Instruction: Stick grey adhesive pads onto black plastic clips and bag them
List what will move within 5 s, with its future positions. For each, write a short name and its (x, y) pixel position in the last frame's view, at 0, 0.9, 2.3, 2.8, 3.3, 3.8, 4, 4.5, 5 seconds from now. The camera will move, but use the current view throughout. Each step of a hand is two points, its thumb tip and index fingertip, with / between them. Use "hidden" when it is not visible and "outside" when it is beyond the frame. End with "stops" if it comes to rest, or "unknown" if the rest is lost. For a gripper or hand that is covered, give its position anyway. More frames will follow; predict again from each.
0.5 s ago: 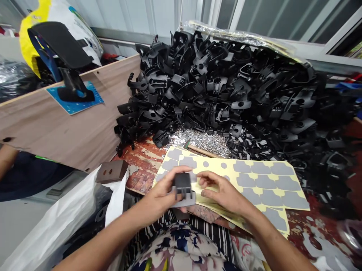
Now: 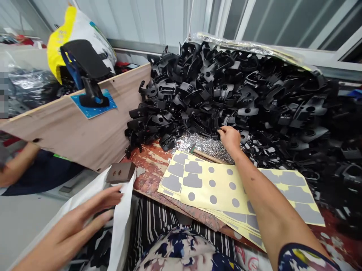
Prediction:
black plastic clip: (221, 131) (197, 161) (200, 178) (190, 183) hidden hidden hidden hidden hidden
black plastic clip: hidden hidden hidden hidden (210, 134) (195, 180) (193, 182) (186, 185) (192, 195)
grey adhesive pad: (192, 181) (190, 180) (200, 186) (193, 197) hidden hidden hidden hidden hidden
right hand: (220, 130)/(219, 131) (202, 192)/(196, 189) (212, 182)/(212, 177) (200, 190)/(206, 169) (209, 134)/(208, 135) (207, 181)/(199, 178) (212, 187)/(205, 183) (208, 175)/(200, 172) (203, 172)/(197, 166)

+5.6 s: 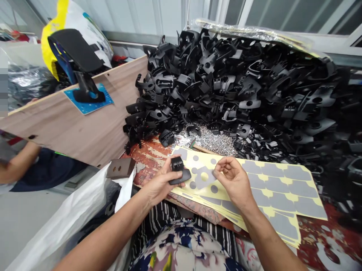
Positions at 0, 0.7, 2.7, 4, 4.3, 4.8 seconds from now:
black plastic clip: (179, 171) (185, 174) hidden hidden hidden hidden
black plastic clip: hidden hidden hidden (196, 165) (195, 163) (204, 173)
grey adhesive pad: (204, 178) (188, 181) hidden hidden hidden hidden
grey adhesive pad: hidden hidden hidden (201, 186) (199, 208) (204, 180)
yellow backing sheet of pads: (243, 184) (243, 184) (198, 174) stops
left hand: (183, 171)/(181, 158) (181, 163)/(188, 159) (163, 186)/(168, 177) (202, 164)/(196, 153) (201, 164)/(194, 153) (201, 161)/(206, 161)
right hand: (212, 169)/(218, 164) (198, 174)/(201, 171) (188, 173)/(186, 163) (215, 194)/(209, 193) (219, 206)/(217, 200) (216, 177)/(217, 173)

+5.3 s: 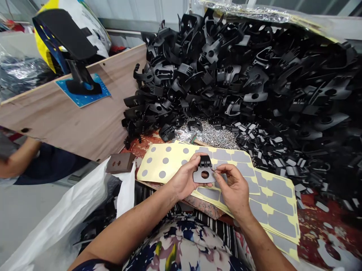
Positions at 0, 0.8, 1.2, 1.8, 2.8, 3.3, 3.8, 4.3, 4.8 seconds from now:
black plastic clip: hidden hidden hidden (272, 134) (189, 153) (201, 168) (202, 167) (204, 168) hidden
grey adhesive pad: (204, 176) (206, 186) hidden hidden hidden hidden hidden hidden hidden
grey adhesive pad: hidden hidden (205, 165) (205, 165) (205, 182) (203, 175) (202, 174) (203, 178) hidden
left hand: (201, 156)/(207, 156) (214, 177)/(207, 165) unknown
right hand: (215, 172)/(217, 170) (215, 184)/(217, 171) (251, 151)/(247, 152) (264, 135)/(271, 130) (223, 182)/(222, 176) (215, 171)/(216, 168) (213, 170)/(214, 169) (214, 174)/(211, 171) (253, 168)/(253, 169)

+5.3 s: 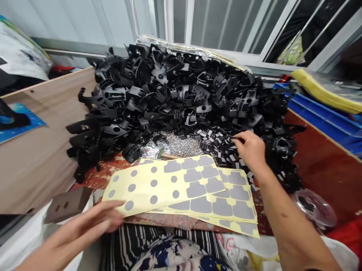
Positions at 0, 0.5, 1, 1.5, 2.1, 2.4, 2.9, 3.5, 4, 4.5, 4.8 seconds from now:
black plastic clip: (239, 140) (156, 170) (153, 168) (166, 177) (165, 179) (166, 179) hidden hidden hidden hidden hidden
black plastic clip: hidden hidden hidden hidden hidden hidden hidden (234, 145) (200, 168) (200, 173) (201, 178)
grey adhesive pad: (172, 166) (172, 166) (169, 187) (168, 183) (166, 186) (167, 191) hidden hidden hidden hidden hidden
grey adhesive pad: hidden hidden hidden hidden hidden hidden (198, 190) (198, 190) (197, 191) (213, 190) (204, 185)
yellow backing sheet of pads: (164, 184) (164, 184) (164, 184) (164, 184) (164, 184) (164, 184) (157, 188) (165, 186) stops
left hand: (126, 206)/(133, 191) (160, 168)/(155, 158) (157, 165)/(151, 161) (160, 166)/(168, 164) (161, 170)/(167, 166) (174, 180)/(167, 169) unknown
right hand: (233, 140)/(231, 140) (183, 170)/(176, 165) (182, 182)/(179, 180) (179, 177)/(179, 172) (178, 179)/(177, 176) (178, 183)/(174, 172) (202, 174)/(200, 170) (239, 150)/(244, 148) (211, 193)/(206, 193) (220, 185)/(223, 182) (212, 179)/(214, 179)

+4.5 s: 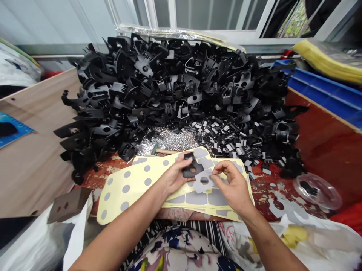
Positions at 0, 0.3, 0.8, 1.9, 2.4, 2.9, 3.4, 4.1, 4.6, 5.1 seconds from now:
black plastic clip: (192, 166) (193, 171) (192, 172) (153, 188) hidden hidden hidden hidden hidden hidden
black plastic clip: hidden hidden hidden hidden (236, 123) (176, 166) (171, 165) (169, 165) (179, 172) (178, 173)
grey adhesive pad: (203, 181) (195, 178) (192, 178) (163, 193) hidden hidden hidden hidden hidden hidden
grey adhesive pad: hidden hidden hidden (189, 169) (189, 169) (189, 169) (186, 168) (181, 191) (176, 180) (169, 183)
left hand: (194, 159)/(193, 153) (188, 159)/(192, 157) (187, 160)/(191, 159) (150, 193)/(155, 172) (143, 201)/(152, 190) (182, 168)/(178, 156) (174, 166)/(170, 155) (174, 164)/(168, 153) (172, 162)/(179, 158) (173, 162)/(180, 159)
right hand: (212, 176)/(214, 173) (205, 171)/(207, 171) (203, 172)/(204, 172) (196, 177)/(191, 174) (234, 126)/(230, 124) (201, 171)/(193, 163) (200, 170)/(193, 167) (201, 182)/(197, 182) (193, 173)/(194, 168) (190, 173)/(191, 172)

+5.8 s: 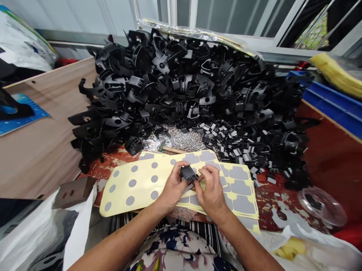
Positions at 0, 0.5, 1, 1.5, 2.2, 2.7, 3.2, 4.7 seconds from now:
black plastic clip: hidden hidden (237, 122) (215, 164) (221, 164) (224, 174) (223, 174) hidden
grey adhesive pad: hidden (217, 182) (217, 182) (217, 182) (232, 188) (223, 180) (222, 180) hidden
right hand: (200, 180)/(199, 169) (206, 155)/(204, 153) (231, 126)/(230, 118) (233, 180)/(228, 180) (245, 188)/(245, 185) (235, 177)/(236, 174) (233, 177)/(233, 176) (250, 128)/(247, 122)

